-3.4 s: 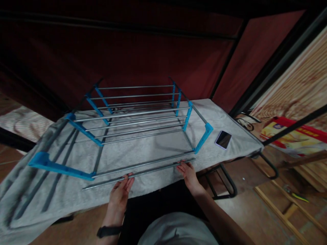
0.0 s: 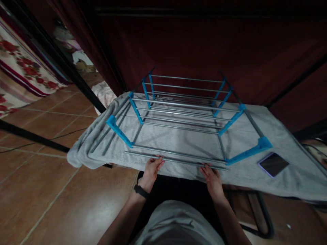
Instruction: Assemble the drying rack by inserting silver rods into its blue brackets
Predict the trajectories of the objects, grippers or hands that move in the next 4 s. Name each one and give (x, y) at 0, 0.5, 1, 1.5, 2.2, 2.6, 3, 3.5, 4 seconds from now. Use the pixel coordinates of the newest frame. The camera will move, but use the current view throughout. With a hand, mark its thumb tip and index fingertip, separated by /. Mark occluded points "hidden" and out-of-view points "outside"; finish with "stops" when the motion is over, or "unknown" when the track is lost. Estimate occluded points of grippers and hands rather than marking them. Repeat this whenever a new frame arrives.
left hand: (162, 159)/(159, 158) (167, 159)/(163, 161) (171, 164)/(172, 164) (169, 164)/(176, 160) stops
right hand: (208, 168)/(209, 167) (199, 165)/(200, 165) stops

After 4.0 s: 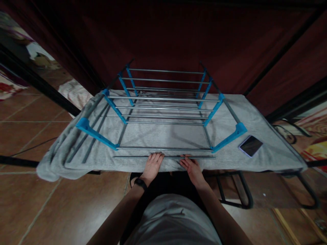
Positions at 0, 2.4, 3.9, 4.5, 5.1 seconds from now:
left hand: (159, 161)/(164, 156) (160, 161)/(164, 156) (123, 158)/(124, 154) (123, 154)/(120, 152) (125, 156)/(121, 154)
right hand: (187, 159)/(187, 157) (198, 189)/(188, 192) (211, 157)/(210, 157) (208, 157)/(209, 157) (209, 159)/(212, 161)

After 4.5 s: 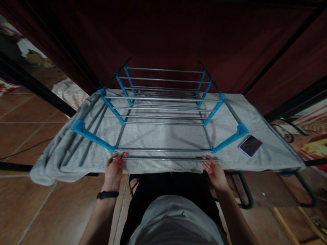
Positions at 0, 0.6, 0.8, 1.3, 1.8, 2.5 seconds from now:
left hand: (122, 156)/(118, 155) (124, 159)/(119, 156) (123, 158)/(120, 157) (129, 158)/(130, 156) (133, 157)/(132, 157) (132, 156)/(132, 158)

